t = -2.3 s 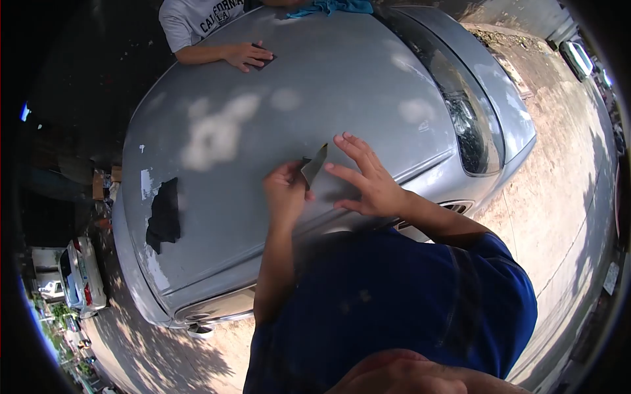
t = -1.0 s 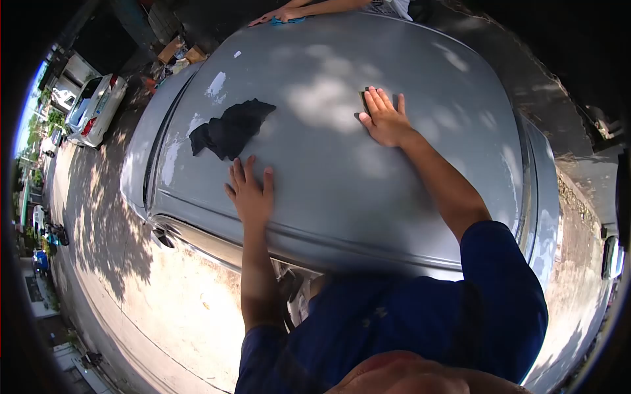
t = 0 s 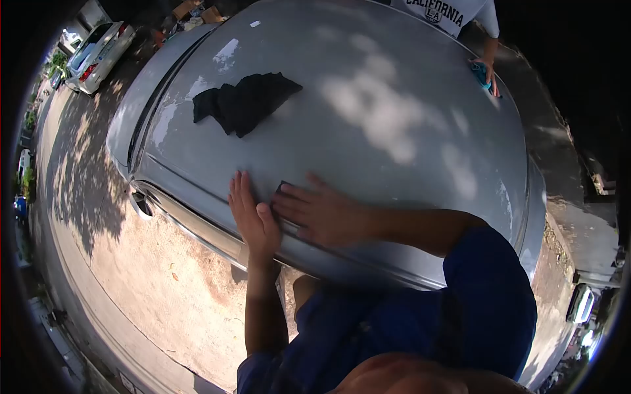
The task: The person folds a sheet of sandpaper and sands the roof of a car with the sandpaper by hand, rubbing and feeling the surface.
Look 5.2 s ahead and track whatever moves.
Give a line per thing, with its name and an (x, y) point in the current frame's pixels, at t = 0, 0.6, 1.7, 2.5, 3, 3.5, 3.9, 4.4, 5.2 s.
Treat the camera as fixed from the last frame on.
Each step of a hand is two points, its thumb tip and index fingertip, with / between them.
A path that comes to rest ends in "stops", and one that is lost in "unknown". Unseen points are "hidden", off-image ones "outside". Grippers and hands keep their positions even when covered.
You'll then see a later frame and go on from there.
dark folded sandpaper: (286, 195) (390, 79) (455, 178) (403, 100) (455, 119) (444, 152) (441, 195) (469, 242) (513, 243)
left hand: (265, 201)/(246, 173) (254, 213)/(236, 181) (372, 189)/(359, 146) (367, 97)/(357, 92) (355, 85)/(354, 117) (363, 85)/(357, 118) (377, 91)/(362, 122) (393, 106)/(373, 120) (395, 122)/(378, 100)
right hand: (298, 222)/(281, 193) (358, 119)/(359, 96) (442, 201)/(450, 174) (383, 107)/(390, 91) (443, 122)/(456, 112) (420, 164)/(441, 146) (411, 214)/(440, 189) (444, 259)/(470, 237) (499, 253)/(513, 237)

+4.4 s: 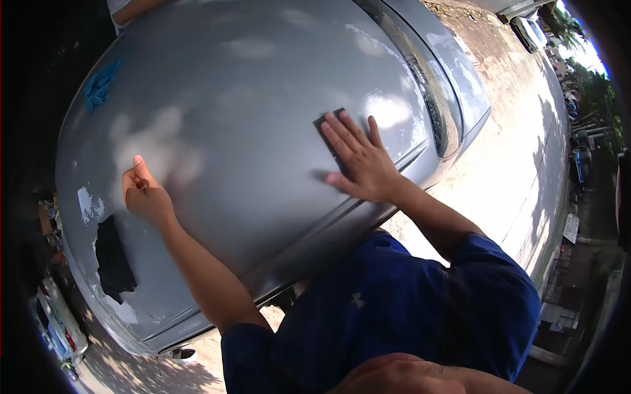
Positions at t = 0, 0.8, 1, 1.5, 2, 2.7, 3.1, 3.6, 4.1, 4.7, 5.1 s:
dark folded sandpaper: (332, 129) (396, 62) (375, 29) (351, 4) (332, 3) (287, 18) (291, 67) (389, 78) (395, 70) (378, 46) (334, 51)
black cloth: (113, 260) (113, 260) (113, 260) (113, 260) (113, 260) (113, 260) (113, 260) (113, 260) (111, 258) (330, 33) (278, 16)
left hand: (137, 154)/(147, 174) (162, 144)/(139, 150) (160, 146)/(138, 150) (158, 149)/(140, 152) (161, 145)/(143, 149) (160, 145)/(137, 148) (164, 143)/(137, 142) (168, 135)/(135, 141) (105, 246)/(93, 267) (342, 38)/(319, 21) (305, 12)/outside
right hand: (326, 176)/(330, 123) (389, 88)/(389, 57) (368, 44)/(373, 22) (344, 16)/(349, 0) (320, 19)/outside (275, 50)/(288, 16) (287, 126)/(285, 69) (373, 102)/(388, 68) (382, 75)/(390, 51) (354, 58)/(377, 36) (315, 83)/(326, 46)

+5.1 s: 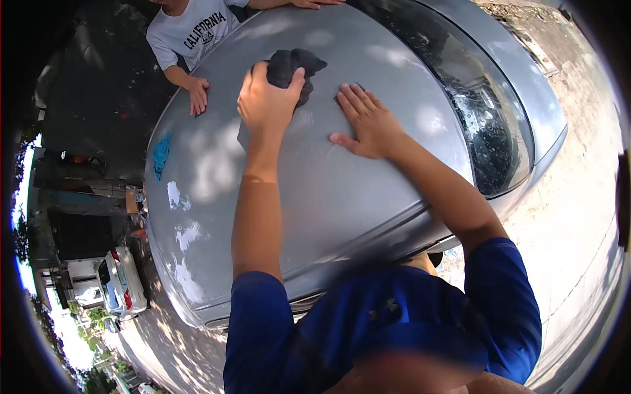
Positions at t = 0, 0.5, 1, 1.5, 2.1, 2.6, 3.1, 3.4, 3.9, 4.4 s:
dark folded sandpaper: (350, 96) (253, 112) (298, 51) (275, 66) (245, 105) (252, 133) (281, 147) (436, 121) (438, 142) (366, 132)
black cloth: (292, 73) (218, 210) stops
left hand: (300, 73)/(270, 66) (223, 230)/(192, 233) (217, 228)/(195, 230) (219, 227)/(196, 230) unknown
right hand: (333, 130)/(346, 90) (241, 147)/(246, 112) (275, 71)/(293, 43) (253, 89)/(270, 57) (235, 140)/(241, 103) (243, 174)/(246, 134) (272, 193)/(276, 148) (411, 134)/(438, 106) (406, 169)/(433, 133) (348, 166)/(364, 122)

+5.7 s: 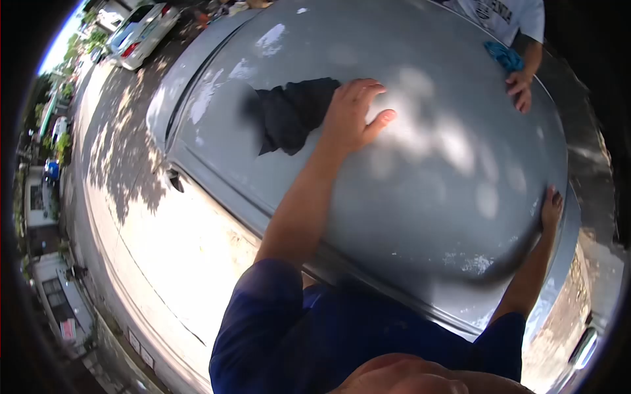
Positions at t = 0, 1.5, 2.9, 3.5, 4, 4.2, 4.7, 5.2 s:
dark folded sandpaper: (553, 196) (396, 113) (457, 124) (489, 283) (508, 133) (554, 219) (550, 237) (545, 256)
left hand: (392, 113)/(384, 90) (351, 97)/(334, 115) (352, 101)/(333, 116) (413, 272)/(439, 235) (299, 210)/(275, 172) (295, 204)/(271, 169) (290, 204)/(267, 172) (298, 203)/(270, 171)
right hand: (545, 188)/(558, 190) (383, 156)/(395, 110) (433, 144)/(456, 117) (463, 290)/(495, 276) (486, 127)/(508, 122) (551, 199)/(561, 210) (375, 91)/(410, 74) (542, 246)/(551, 249)

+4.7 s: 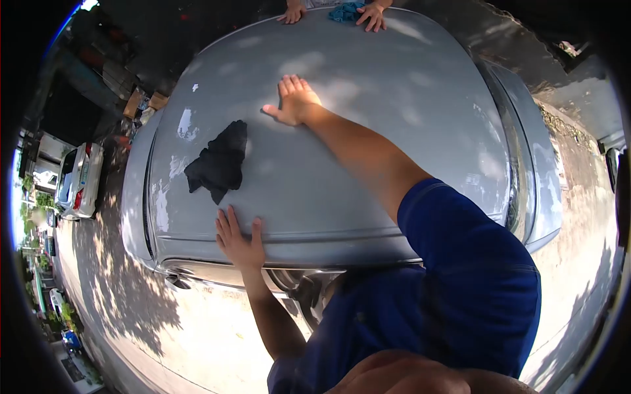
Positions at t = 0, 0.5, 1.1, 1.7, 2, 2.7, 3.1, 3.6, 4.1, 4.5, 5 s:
dark folded sandpaper: (488, 103) (496, 119) (277, 173) (448, 161) (268, 213) (494, 157) (484, 136) (483, 138) (462, 105) stops
left hand: (258, 222)/(229, 210) (264, 218)/(231, 209) (253, 218)/(229, 208) (255, 216)/(230, 207) (249, 222)/(228, 212) (328, 341)/(327, 329) (336, 330)/(329, 321) (320, 312)/(316, 304) (335, 294)/(325, 285) (348, 233)/(317, 184) (365, 222)/(393, 146)
right hand: (265, 107)/(283, 80) (484, 114)/(497, 111) (267, 218)/(266, 175) (430, 182)/(449, 150) (273, 257)/(260, 222) (484, 158)/(498, 144) (475, 141)/(487, 124) (474, 141)/(485, 124) (443, 112)/(462, 96) stops

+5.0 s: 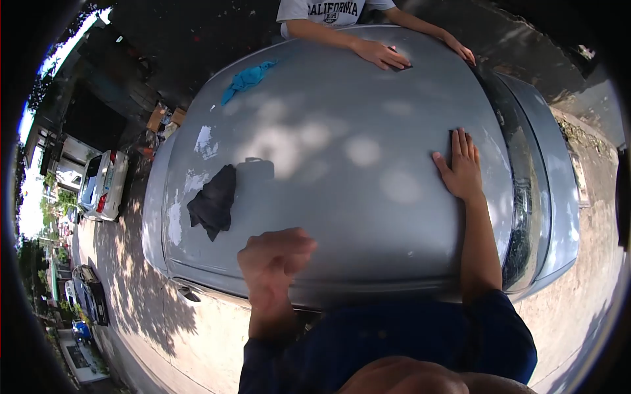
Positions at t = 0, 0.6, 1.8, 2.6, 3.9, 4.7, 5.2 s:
dark folded sandpaper: (457, 141) hidden (299, 127) (491, 128) (501, 154) (262, 153) (492, 150)
left hand: (247, 320)/(308, 241) (241, 223)/(204, 208) (265, 253)/(242, 231) (265, 249)/(234, 240) (365, 162)/(335, 131) (240, 226)/(227, 214) (253, 223)/(227, 213)

